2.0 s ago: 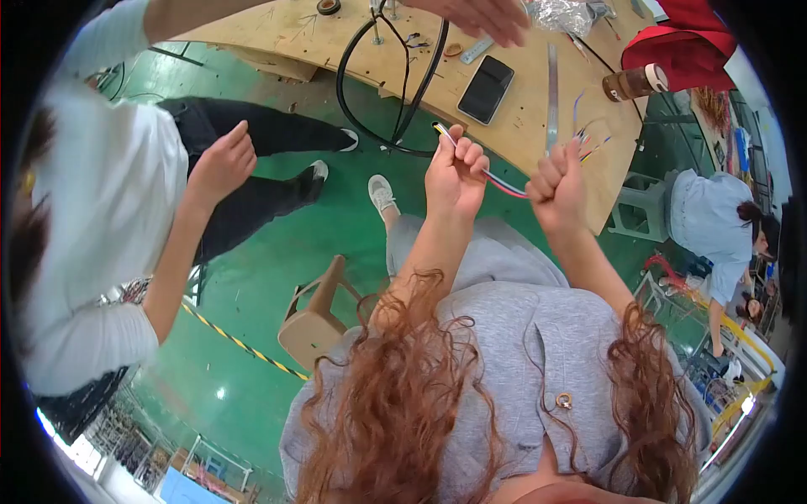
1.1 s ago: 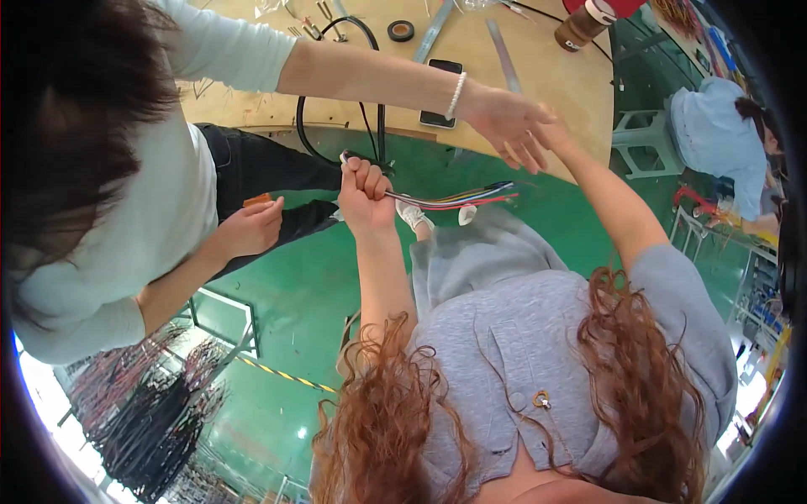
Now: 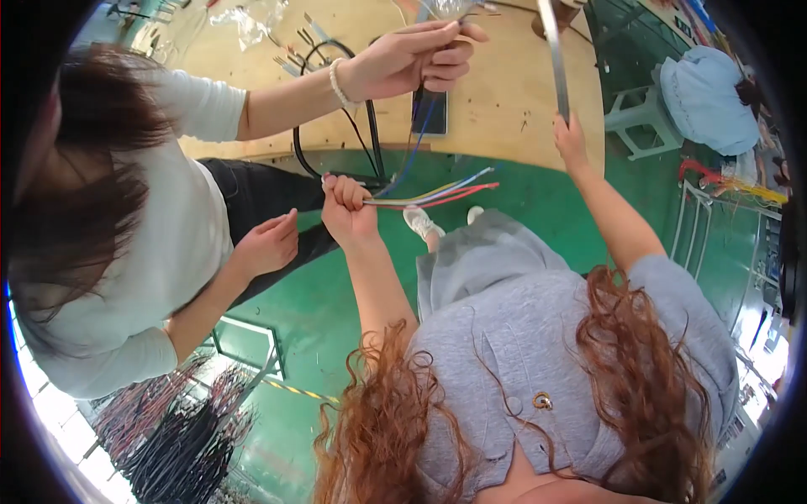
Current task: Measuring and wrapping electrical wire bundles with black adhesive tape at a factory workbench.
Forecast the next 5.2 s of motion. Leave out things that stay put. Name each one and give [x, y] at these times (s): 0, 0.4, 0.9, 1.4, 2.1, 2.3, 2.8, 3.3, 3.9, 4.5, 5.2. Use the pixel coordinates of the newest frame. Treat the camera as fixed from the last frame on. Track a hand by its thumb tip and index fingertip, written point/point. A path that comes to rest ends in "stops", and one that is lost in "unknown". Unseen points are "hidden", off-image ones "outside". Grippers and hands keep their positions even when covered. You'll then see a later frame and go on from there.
black-sleeved harness of colored wires: [385, 203] [383, 192] [383, 184] [383, 177] [376, 179] [376, 177] [368, 170] [365, 168] [365, 164] [365, 162] [359, 138]
steel ruler: [555, 53] [593, 1] outside outside [396, 237] [396, 239] [398, 241] [400, 239] [404, 241] [388, 218] [406, 182]
right hand: [557, 116]/[557, 118] [537, 77]/[523, 88] [546, 56]/[519, 77] [530, 75]/[514, 97] [488, 184]/[503, 163] [487, 184]/[500, 164] [486, 184]/[505, 164] [487, 181]/[503, 161] [487, 184]/[505, 164] [484, 164]/[503, 148] [504, 151]/[521, 141]

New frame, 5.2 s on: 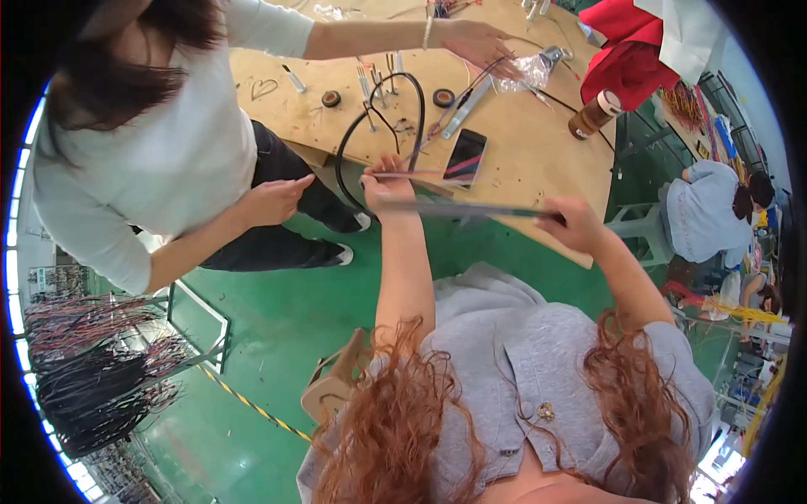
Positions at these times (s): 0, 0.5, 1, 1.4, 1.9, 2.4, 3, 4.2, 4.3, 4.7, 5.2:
black-sleeved harness of colored wires: [411, 176] [419, 194] [413, 192] [435, 202] [450, 200] [420, 185] [427, 188] [451, 199] stops
steel ruler: [469, 209] [370, 153] [453, 200] [479, 215] [491, 232] [461, 197] [471, 202] [490, 216] [493, 219] [516, 223] [514, 219]
left hand: [357, 178]/[371, 171] [372, 172]/[379, 173] [381, 172]/[393, 172] [403, 176]/[417, 178] [424, 161]/[433, 166] [385, 156]/[395, 159] [388, 162]/[402, 162] [439, 179]/[449, 182] [440, 178]/[449, 182] [433, 174]/[443, 178] [433, 174]/[443, 175]
right hand: [537, 223]/[552, 220] [429, 174]/[431, 178] [478, 214]/[494, 246] [503, 230]/[520, 260] [446, 204]/[447, 206] [485, 228]/[468, 224] [511, 236]/[483, 214] [484, 202]/[482, 209] [489, 197]/[486, 205] [499, 204]/[483, 209] [505, 214]/[491, 221]

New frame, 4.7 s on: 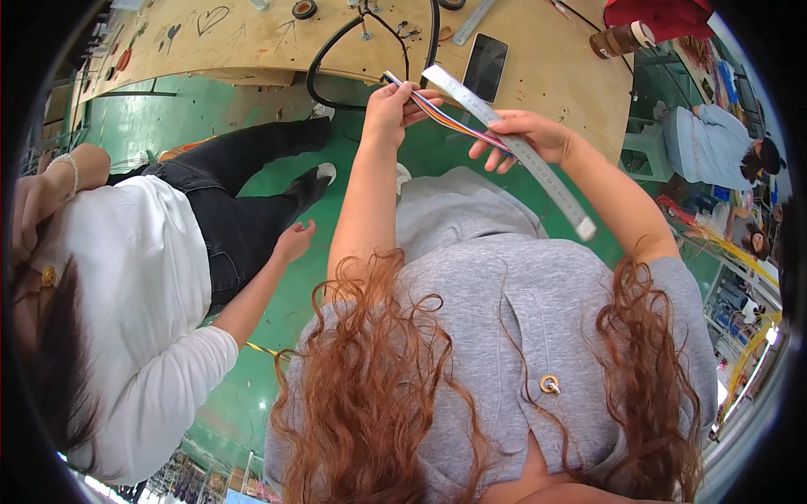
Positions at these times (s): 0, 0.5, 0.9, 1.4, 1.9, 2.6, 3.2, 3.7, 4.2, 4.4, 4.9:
black-sleeved harness of colored wires: [430, 110] [433, 112] [434, 112] [436, 113] [437, 112] [435, 121] [434, 121] [428, 116] [424, 118] [428, 117] [397, 107]
steel ruler: [512, 140] [510, 137] [506, 138] [498, 134] [492, 134] [490, 144] [488, 149] [477, 155] [561, 73] [489, 88] [515, 127]
left hand: [407, 83]/[419, 87] [406, 83]/[419, 84] [407, 82]/[419, 82] [410, 83]/[421, 83] [409, 82]/[421, 82] [414, 100]/[423, 95] [412, 100]/[421, 94] [404, 101]/[414, 101] [378, 87]/[378, 90] [382, 82]/[379, 82] [349, 79]/[343, 84]
right hand: [491, 119]/[471, 122] [500, 131]/[482, 138] [492, 131]/[479, 139] [480, 124]/[469, 130] [474, 127]/[465, 128] [485, 149]/[484, 148] [483, 156]/[482, 154] [470, 164]/[474, 164] [535, 78]/[528, 79] [471, 105]/[465, 109] [502, 148]/[500, 158]

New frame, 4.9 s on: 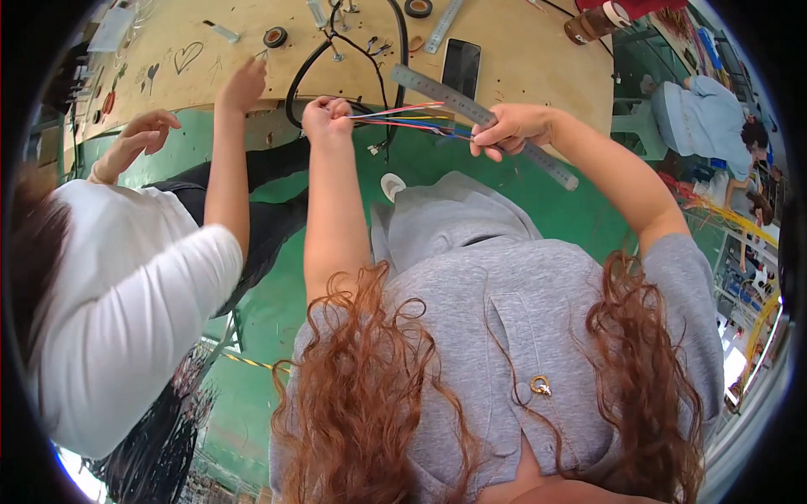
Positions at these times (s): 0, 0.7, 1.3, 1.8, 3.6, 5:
black-sleeved harness of colored wires: [372, 118] [360, 108] [356, 106] [354, 105] [372, 154] [395, 95]
steel ruler: [489, 121] [493, 97] [499, 88] [497, 87] hidden hidden
left hand: [325, 97]/[320, 103] [310, 97]/[307, 102] [303, 99]/[301, 103] [302, 99]/[300, 103] [319, 116]/[320, 124] [369, 62]/[379, 69]
right hand: [478, 144]/[478, 154] [482, 131]/[490, 143] [481, 123]/[486, 136] [482, 119]/[488, 134] [485, 44]/[492, 42] outside

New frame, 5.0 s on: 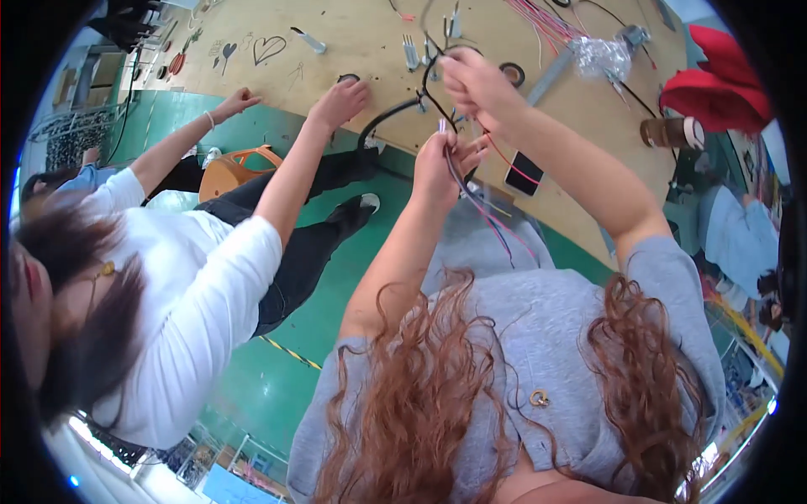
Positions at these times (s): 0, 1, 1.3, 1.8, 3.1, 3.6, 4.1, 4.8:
black-sleeved harness of colored wires: [459, 179] [464, 176] [465, 171] [461, 176] [457, 173] [456, 171] [442, 176] [441, 184]
left hand: [445, 133]/[452, 146] [454, 132]/[457, 140] [443, 115]/[445, 122] [443, 118]/[450, 126] [438, 117]/[437, 122] [432, 118]/[432, 127] [427, 151]/[433, 155] [432, 160]/[438, 168]
right hand: [442, 60]/[440, 65] [508, 177]/[510, 184] [492, 203]/[483, 218] [498, 202]/[490, 212] [473, 199]/[474, 211] [477, 176]/[482, 190] [449, 191]/[460, 203] [454, 213]/[462, 218]

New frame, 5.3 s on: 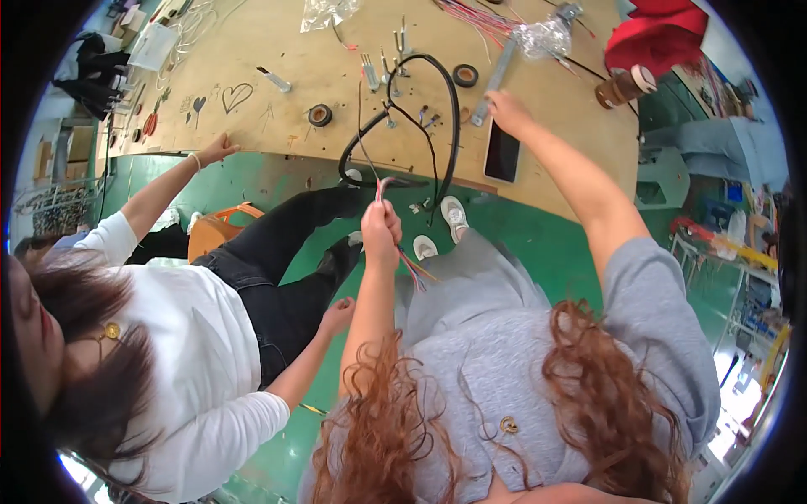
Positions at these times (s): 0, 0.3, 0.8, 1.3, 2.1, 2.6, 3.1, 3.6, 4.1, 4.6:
black-sleeved harness of colored wires: [388, 224] [389, 218] [412, 172] [393, 207] [395, 212] [411, 204] [382, 214] [384, 253] [392, 257] [410, 228]
black tape roll: [465, 76] [474, 62] [432, 174] [457, 79] stops
black tape roll: [320, 115] [320, 115] [320, 115] [320, 115] [410, 197] [436, 223] [437, 205] [402, 256] [412, 261] [428, 239]
left hand: [378, 201]/[385, 213] [378, 200]/[387, 211] [401, 158]/[413, 162] [385, 199]/[397, 209] [381, 200]/[393, 204] [408, 201]/[419, 207] [384, 218]/[392, 232] [383, 264]/[389, 277] [388, 267]/[401, 271] [412, 239]/[418, 243]
right hand: [483, 108]/[483, 103] [466, 83]/[472, 75] [452, 191]/[439, 177] [446, 61]/[444, 54] [420, 210]/[406, 196] [425, 204]/[427, 202] [426, 220]/[417, 215] [393, 258]/[379, 256] [405, 270]/[383, 264] [410, 241]/[412, 243]

